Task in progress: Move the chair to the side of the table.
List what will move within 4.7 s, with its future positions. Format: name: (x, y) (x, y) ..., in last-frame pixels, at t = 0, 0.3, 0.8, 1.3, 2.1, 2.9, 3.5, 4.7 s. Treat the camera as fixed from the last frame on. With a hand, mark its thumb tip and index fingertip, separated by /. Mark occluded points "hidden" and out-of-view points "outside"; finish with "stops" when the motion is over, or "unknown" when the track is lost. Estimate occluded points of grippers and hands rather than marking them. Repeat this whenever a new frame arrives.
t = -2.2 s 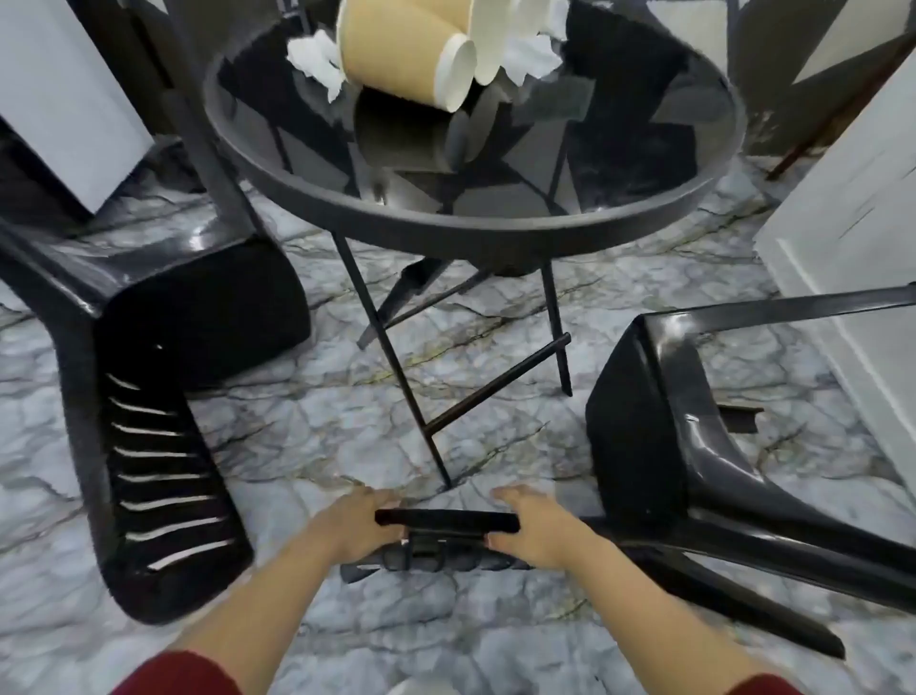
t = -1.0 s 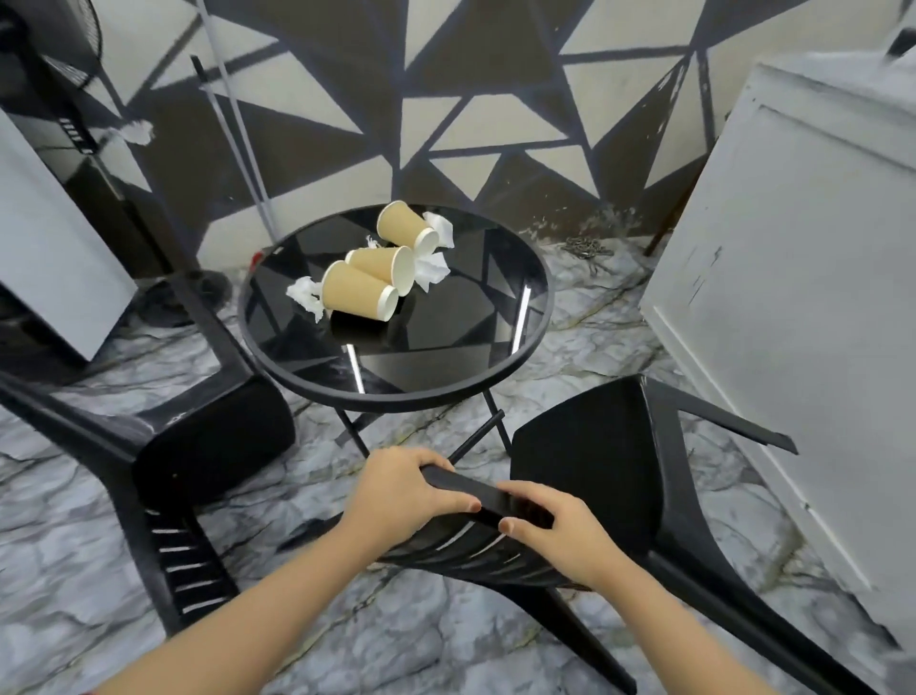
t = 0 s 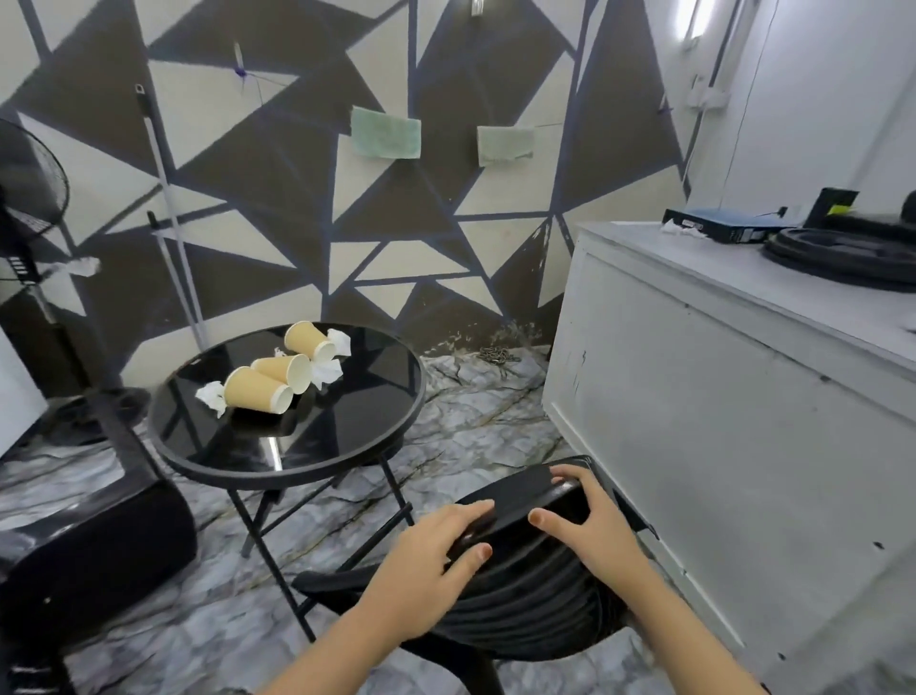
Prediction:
black plastic chair: (522, 580) (548, 574) (561, 566) (590, 557) (616, 532) (446, 520) (449, 488) (461, 498)
left hand: (491, 545)/(507, 505) (503, 557)/(522, 521) (443, 528)/(445, 514) (499, 419)/(490, 420) (539, 392)/(522, 390) (350, 430)/(346, 425) (424, 426)/(415, 420) (516, 442)/(508, 434)
right hand: (526, 511)/(544, 470) (581, 504)/(599, 473) (645, 484)/(658, 459) (725, 448)/(728, 441) (757, 416)/(764, 409) (542, 362)/(543, 362) (533, 321)/(531, 328) (537, 343)/(540, 335)

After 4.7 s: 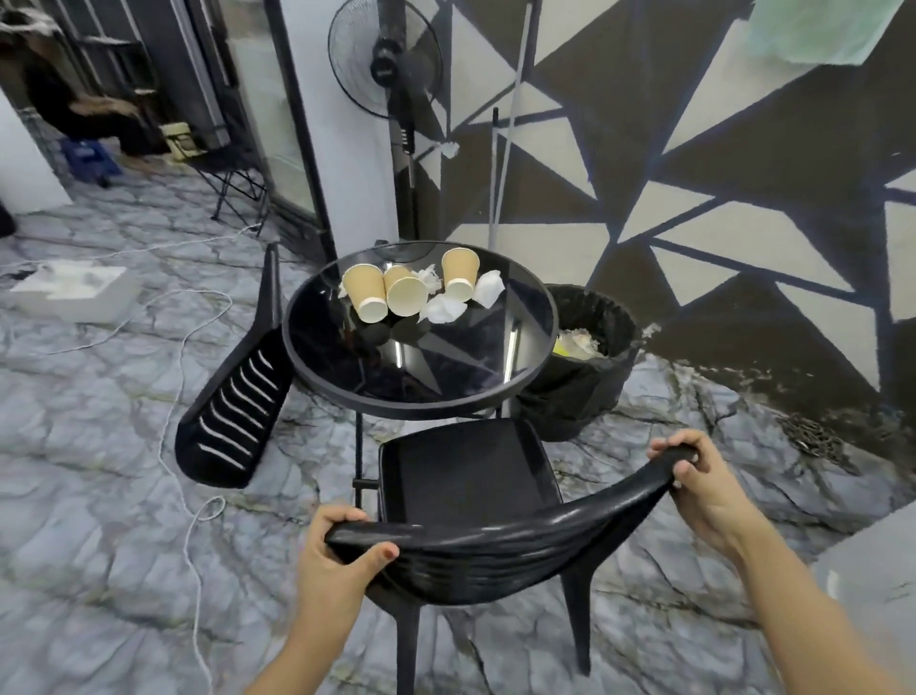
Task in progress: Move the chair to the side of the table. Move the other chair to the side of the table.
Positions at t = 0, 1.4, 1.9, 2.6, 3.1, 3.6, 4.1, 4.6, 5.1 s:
black plastic chair: (479, 537) (484, 528) (484, 518) (483, 486) stops
left hand: (395, 545)/(367, 523) (446, 539)/(419, 517) (447, 533)/(423, 519) (318, 485)/(304, 469) (96, 617)/(91, 574) outside outside outside outside
right hand: (667, 458)/(669, 449) (675, 455)/(682, 426) (678, 452)/(674, 421) (428, 438)/(427, 381) (184, 605)/(204, 536) (70, 572)/(103, 518) (60, 444)/(86, 413) (11, 372)/(40, 351) (10, 316)/(46, 305)

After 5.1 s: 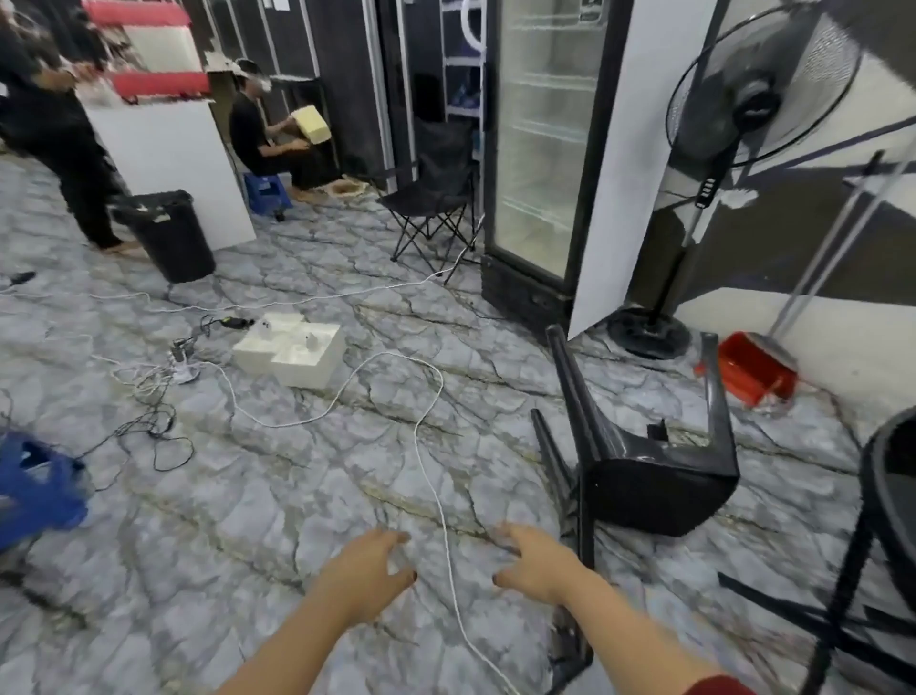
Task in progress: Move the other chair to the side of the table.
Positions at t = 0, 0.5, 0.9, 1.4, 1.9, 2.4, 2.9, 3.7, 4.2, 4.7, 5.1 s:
black plastic chair: (623, 487) (623, 487) (623, 487) (623, 487) (623, 487) (604, 483) (607, 469) (569, 369) (537, 327) (511, 309) (504, 314)
left hand: (418, 564)/(410, 527) (472, 400)/(474, 385) (522, 355)/(534, 347) (575, 376)/(596, 378) (587, 483)/(605, 492) (582, 534)/(601, 545) (601, 486)/(620, 495) (573, 293)/(586, 297) (506, 207)/(518, 210) (464, 196)/(479, 188) (452, 194)/(469, 204)
right hand: (488, 577)/(493, 528) (508, 432)/(525, 418) (553, 374)/(580, 366) (591, 418)/(626, 432) (584, 533)/(612, 547) (582, 557)/(602, 563) (641, 589)/(658, 602) (567, 288)/(581, 287) (524, 249)/(517, 250) (487, 226)/(506, 234) (485, 235)/(505, 227)

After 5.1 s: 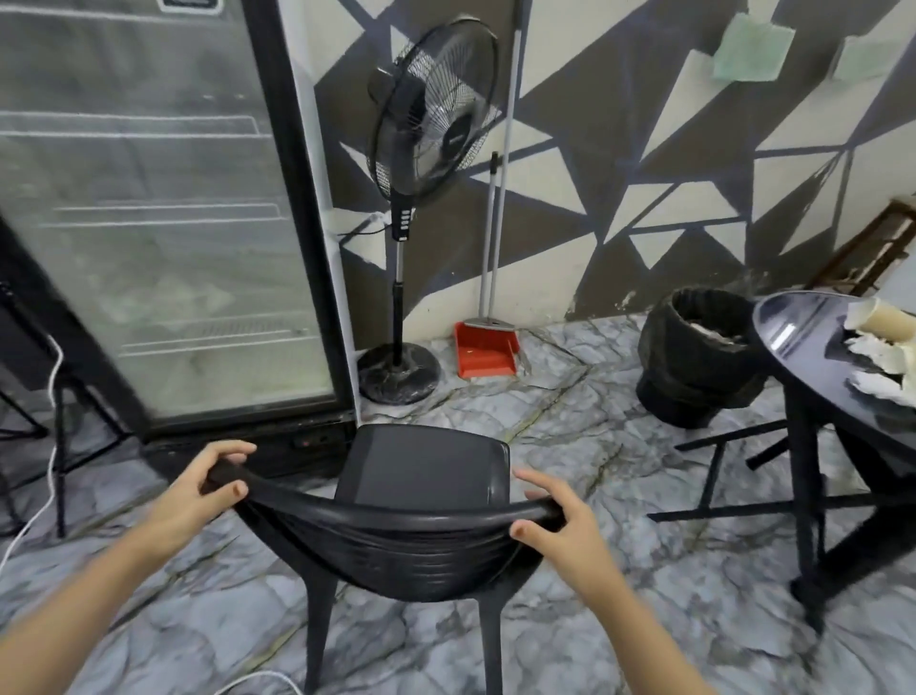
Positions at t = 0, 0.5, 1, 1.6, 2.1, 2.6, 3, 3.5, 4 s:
black plastic chair: (415, 537) (398, 511) (421, 476) (584, 424) (695, 387) (691, 375) (681, 373) (675, 336) (677, 312)
left hand: (257, 490)/(258, 455) (253, 453)/(255, 399) (329, 364)/(329, 336) (546, 272)/(546, 259) (681, 274)/(685, 259) (684, 274)/(691, 261) (680, 256)/(684, 262) (692, 246)/(696, 243) (691, 219)/(700, 233)
right hand: (497, 523)/(509, 475) (500, 503)/(505, 464) (545, 440)/(565, 427) (764, 373)/(770, 374) (845, 377)/(862, 372) (791, 351)/(808, 356) (772, 369)/(789, 364) (765, 323)/(781, 329) (725, 296)/(741, 303)

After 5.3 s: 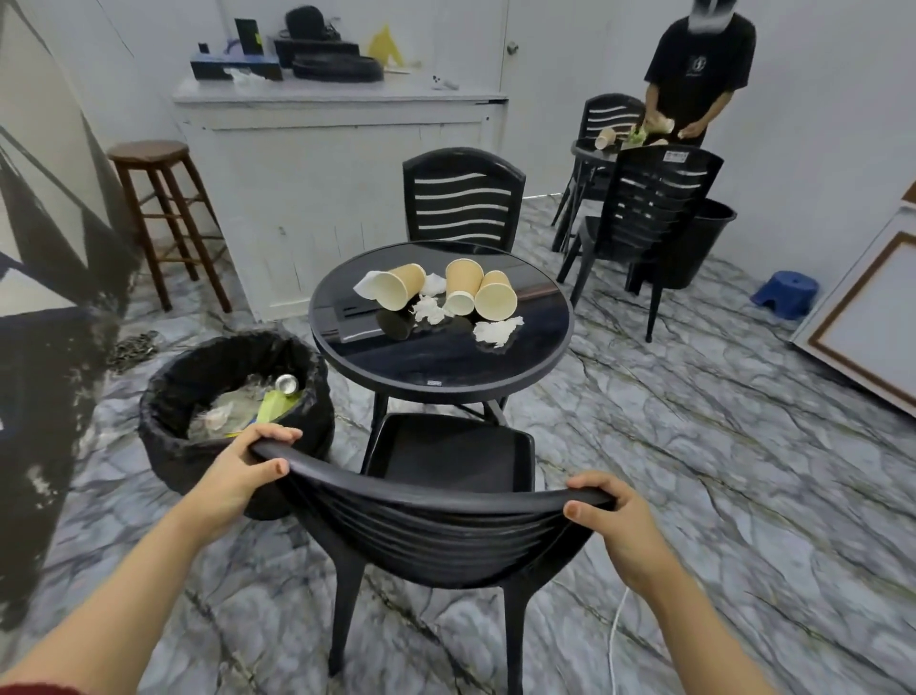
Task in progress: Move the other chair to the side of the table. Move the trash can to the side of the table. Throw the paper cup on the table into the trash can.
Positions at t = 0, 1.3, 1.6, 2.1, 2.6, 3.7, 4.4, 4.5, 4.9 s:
black plastic chair: (444, 523) (425, 447) stops
left hand: (288, 470)/(288, 443) (94, 453)/(100, 411) (32, 452)/(29, 415) (92, 409)/(94, 387) (137, 390)/(144, 375) (290, 310)/(309, 298) (404, 264)/(410, 252) (413, 265)/(416, 252) (416, 279)/(417, 275)
right hand: (563, 514)/(566, 491) (118, 446)/(158, 387) (100, 443)/(142, 397) (162, 404)/(192, 374) (197, 385)/(226, 367) (333, 311)/(362, 298) (430, 276)/(458, 262) (434, 275)/(463, 259) (440, 277)/(463, 250)

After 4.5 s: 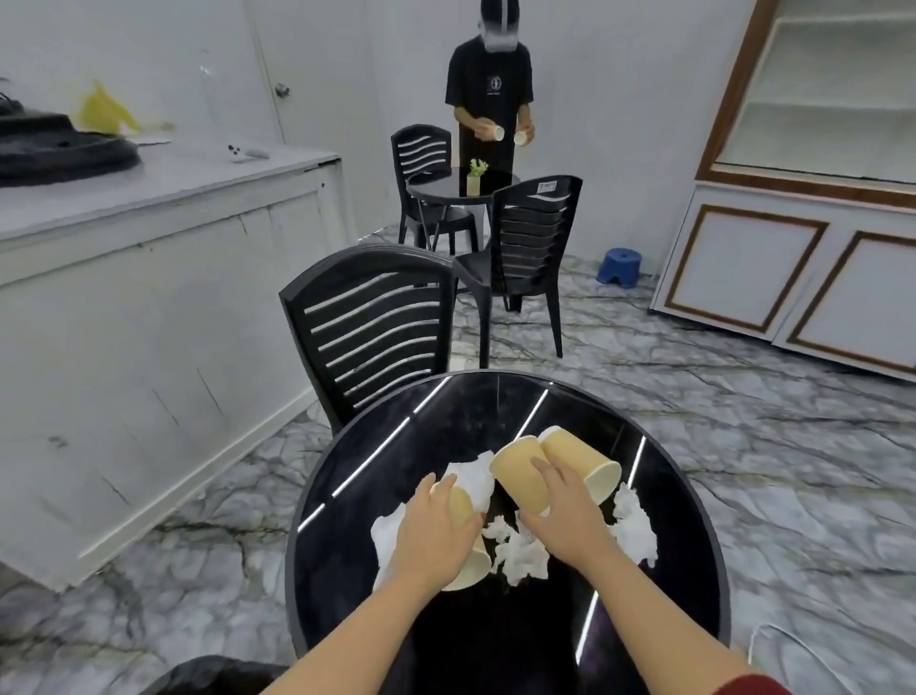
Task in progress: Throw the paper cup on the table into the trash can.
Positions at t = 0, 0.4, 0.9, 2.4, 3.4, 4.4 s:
brown paper cup: (461, 539) (462, 538) (465, 536) outside outside hidden
brown paper cup: (522, 474) (513, 471) (508, 472) outside outside hidden
brown paper cup: (581, 463) (581, 463) (581, 463) (581, 463) (581, 463) (557, 465)
left hand: (480, 510)/(450, 470) (482, 520)/(459, 498) (479, 524)/(451, 471) outside outside (410, 528)/(397, 483)
right hand: (517, 506)/(534, 452) (502, 488)/(510, 429) (508, 497)/(512, 429) outside outside (555, 487)/(567, 435)

